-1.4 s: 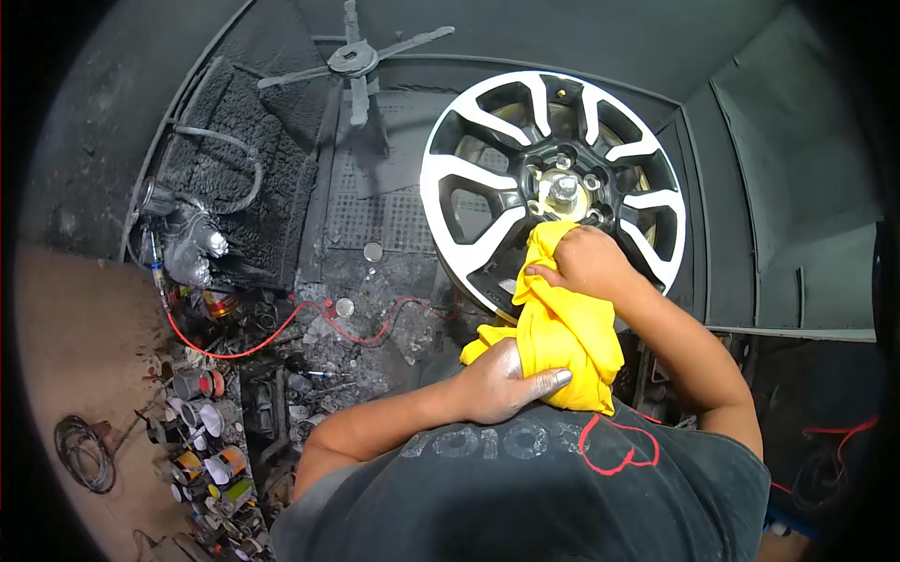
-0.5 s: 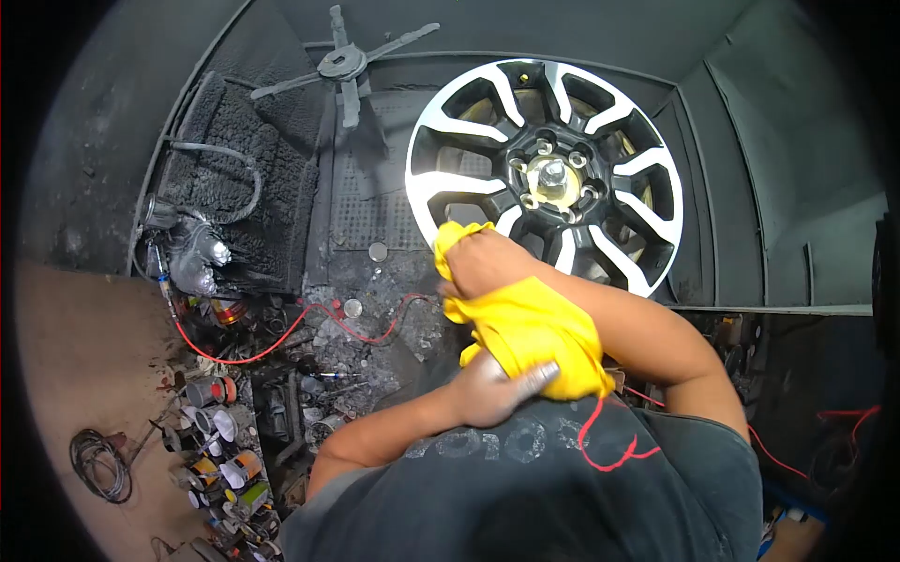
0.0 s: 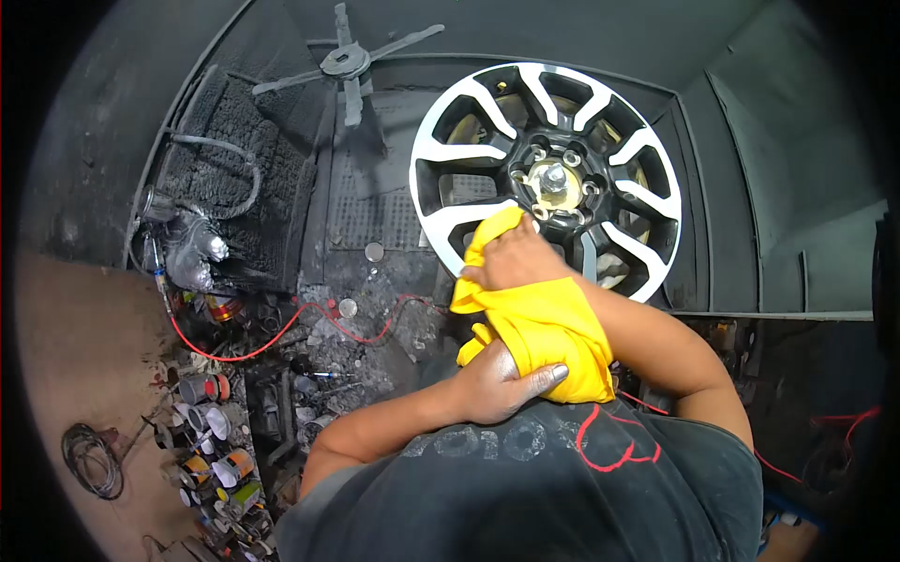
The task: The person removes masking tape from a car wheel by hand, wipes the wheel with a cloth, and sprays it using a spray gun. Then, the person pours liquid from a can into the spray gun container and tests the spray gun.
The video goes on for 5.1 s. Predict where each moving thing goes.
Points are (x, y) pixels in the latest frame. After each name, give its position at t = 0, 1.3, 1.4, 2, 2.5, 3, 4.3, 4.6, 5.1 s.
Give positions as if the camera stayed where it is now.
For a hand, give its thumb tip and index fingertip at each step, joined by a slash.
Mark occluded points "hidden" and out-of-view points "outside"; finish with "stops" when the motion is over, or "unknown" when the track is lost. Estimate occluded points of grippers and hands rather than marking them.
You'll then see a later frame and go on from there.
yellow cloth: (541, 323) (545, 305) (538, 301) (511, 315) (562, 332) (535, 326) (517, 311) (549, 331) (530, 350)
left hand: (560, 373)/(576, 352) (557, 386)/(572, 363) (555, 376)/(568, 355) (544, 384)/(562, 363) (577, 381)/(599, 361) (560, 377)/(578, 357) (551, 358)/(561, 339) (560, 376)/(574, 355) (554, 386)/(569, 368)
right hand: (470, 281)/(496, 257) (467, 195)/(477, 223) (461, 206)/(505, 172) (413, 268)/(459, 240) (498, 291)/(508, 247) (468, 272)/(470, 261) (402, 235)/(439, 202) (482, 258)/(492, 244) (456, 262)/(461, 228)

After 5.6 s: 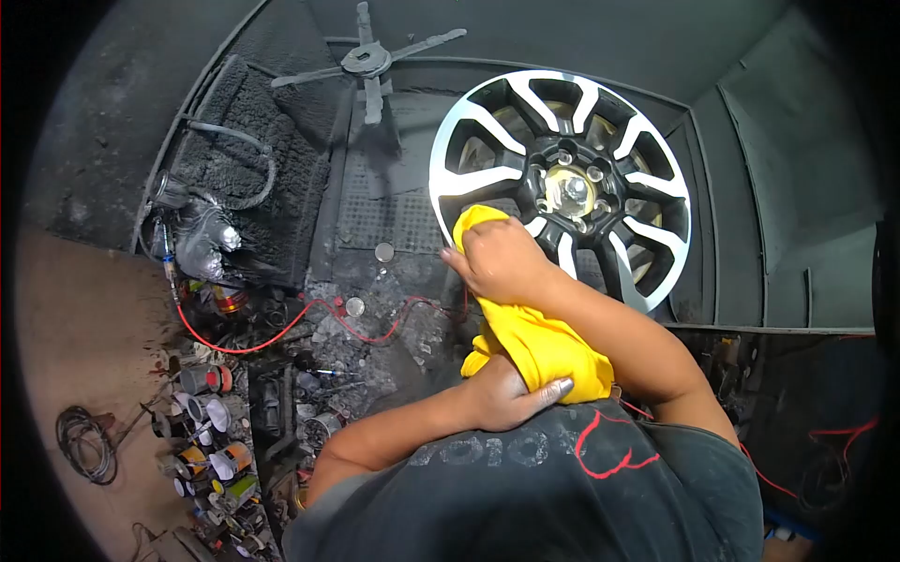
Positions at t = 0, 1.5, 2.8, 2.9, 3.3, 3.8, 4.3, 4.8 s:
yellow cloth: (541, 344) (571, 348) (553, 341) (564, 329) (552, 341) (562, 339) (706, 345) (717, 479)
left hand: (565, 384)/(579, 364) (576, 389)/(591, 368) (563, 379)/(576, 357) (560, 378)/(572, 353) (572, 384)/(585, 367) (578, 374)/(591, 358) (569, 381)/(590, 360) (612, 458)/(632, 434)
right hand: (448, 260)/(477, 252) (517, 310)/(518, 273) (510, 293)/(520, 270) (548, 257)/(558, 253) (514, 279)/(517, 237) (477, 303)/(472, 252) (605, 405)/(576, 313) (626, 451)/(644, 424)

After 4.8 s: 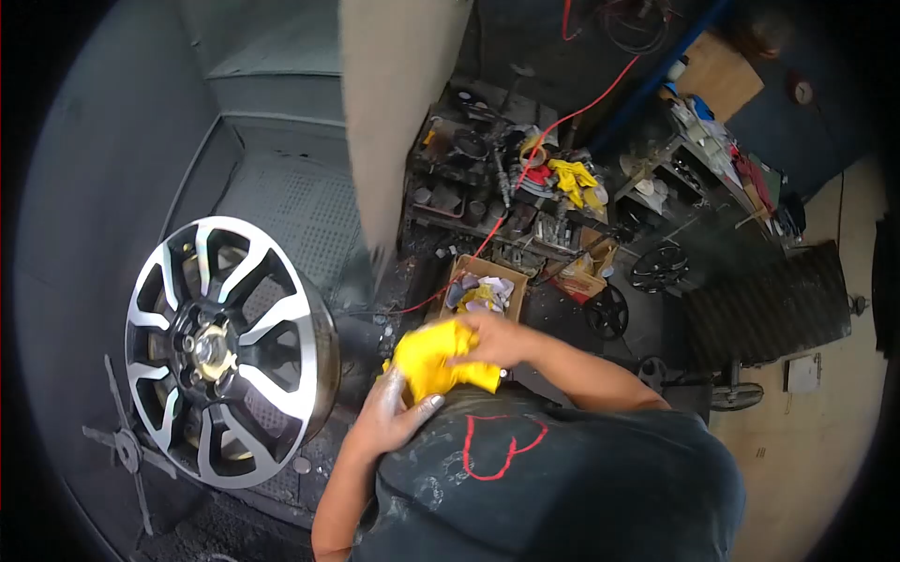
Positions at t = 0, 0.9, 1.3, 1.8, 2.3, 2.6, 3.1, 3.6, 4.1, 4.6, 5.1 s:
yellow cloth: (436, 358) (586, 416) stops
spray gun with silver cup: outside outside outside outside outside outside (284, 544) (362, 548) (398, 508) outside (374, 440)
red air hose: (499, 222) (499, 222) (499, 222) outside outside outside (422, 529) (405, 509) (416, 546) outside (431, 511)
left hand: (440, 399)/(428, 359) (463, 448)/(458, 443) (431, 541)/(428, 543) outside outside outside (406, 534)/(384, 525) outside (421, 558)/(431, 536) outside/(294, 540) (415, 544)/(414, 518)
right hand: (448, 366)/(427, 333) (532, 268)/(528, 268) (471, 365)/(472, 364) (468, 425)/(462, 415) (452, 435)/(440, 419) (349, 552)/(324, 535) outside outside (432, 529)/(386, 497) outside/(415, 559) (417, 483)/(367, 452)

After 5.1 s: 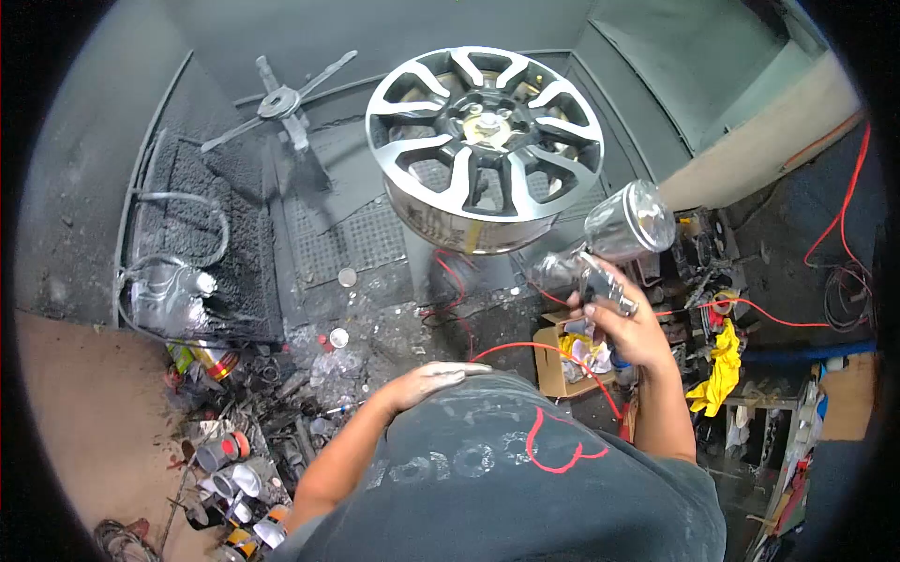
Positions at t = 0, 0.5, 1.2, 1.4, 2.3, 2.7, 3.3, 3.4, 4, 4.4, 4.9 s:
spray gun with silver cup: (607, 256) (657, 188) (562, 81) (538, 78) (649, 117) (562, 174) (617, 57) (636, 80) (639, 127) (610, 177) (426, 251)
red air hose: (548, 347) (568, 313) (565, 294) (558, 258) (633, 306) (610, 322) (628, 286) (639, 283) (605, 294) (549, 329) (389, 519)
left hand: (456, 372)/(476, 359) (410, 409)/(418, 403) (390, 433)/(394, 426) (391, 431)/(394, 421) (394, 422)/(412, 394) (417, 412)/(430, 382) (415, 433)/(427, 396) (419, 433)/(426, 395) (522, 422)/(532, 388) (493, 443)/(491, 416) (441, 491)/(432, 475)
right hand: (590, 309)/(587, 259) (638, 231)/(641, 185) (541, 110)/(535, 95) (521, 103)/(516, 91) (642, 144)/(633, 121) (567, 225)/(545, 195) (606, 81)/(601, 67) (630, 112)/(623, 96) (633, 165)/(639, 135) (581, 249)/(579, 223) (383, 438)/(367, 406)

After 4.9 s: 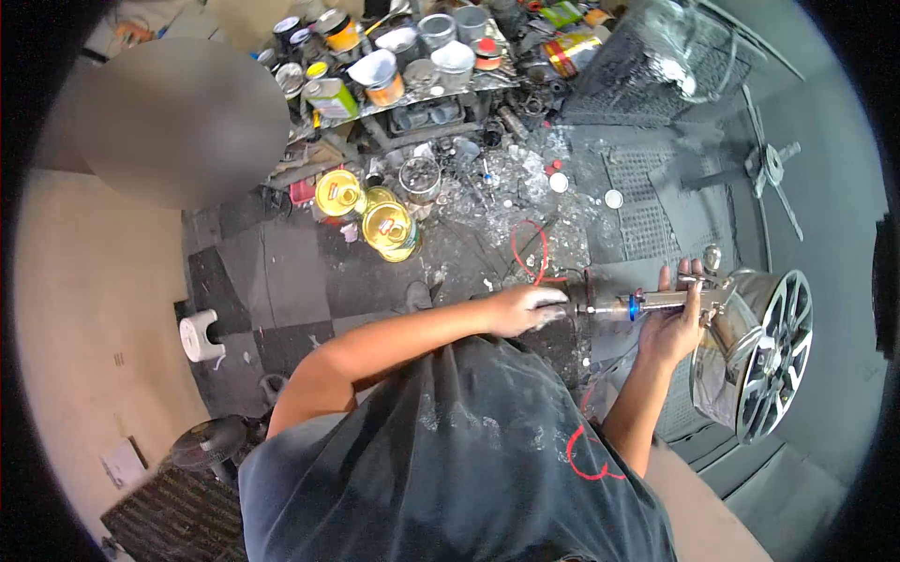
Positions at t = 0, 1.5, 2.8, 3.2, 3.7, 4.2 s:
spray gun with silver cup: (710, 306) (545, 203) (493, 199) stops
spray gun with black cup: hidden (489, 142) (489, 142) (488, 145) (508, 142) (503, 130)
red air hose: (541, 253) (498, 252) (514, 262) (518, 256) (503, 273) (501, 275)
left hand: (560, 320)/(567, 307) (454, 276)/(450, 278) (457, 299)/(453, 300) (454, 290)/(450, 290) (454, 287)/(449, 291) (422, 279)/(420, 281)
right hand: (696, 286)/(707, 271) (497, 162)/(507, 158) (470, 195)/(470, 191) (478, 163)/(482, 162) (507, 162)/(508, 156) (501, 167)/(503, 160)

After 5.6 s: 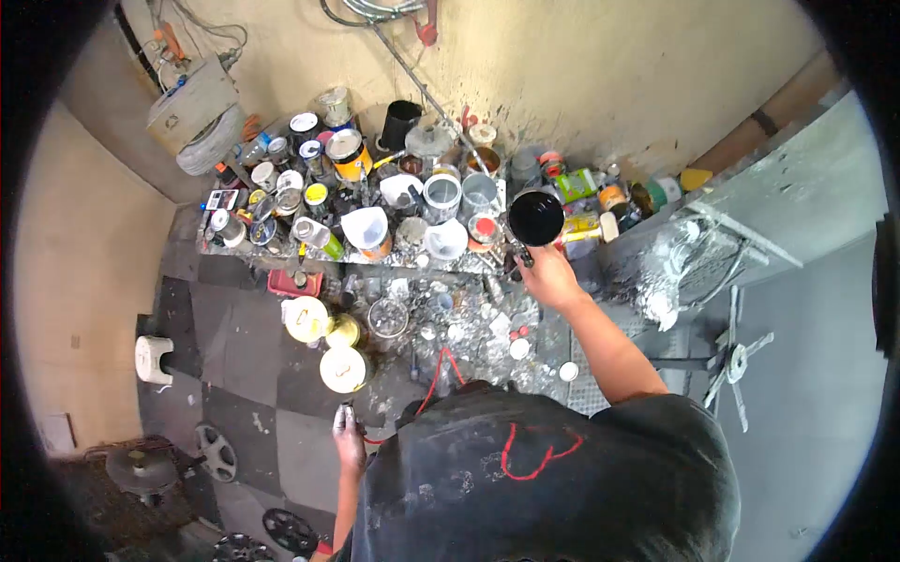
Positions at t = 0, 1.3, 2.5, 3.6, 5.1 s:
spray gun with black cup: (532, 230) (466, 76) (437, 81) (659, 206) (734, 395)
red air hose: (433, 382) (455, 346) (445, 351) (487, 402) (634, 479)
left hand: (347, 408)/(354, 407) (417, 410)/(415, 406) (429, 411)/(426, 408) (456, 371)/(462, 352) (623, 471)/(621, 473)
right hand: (524, 268)/(521, 238) (492, 86)/(493, 86) (463, 93)/(464, 95) (618, 204)/(614, 185) (713, 394)/(719, 379)

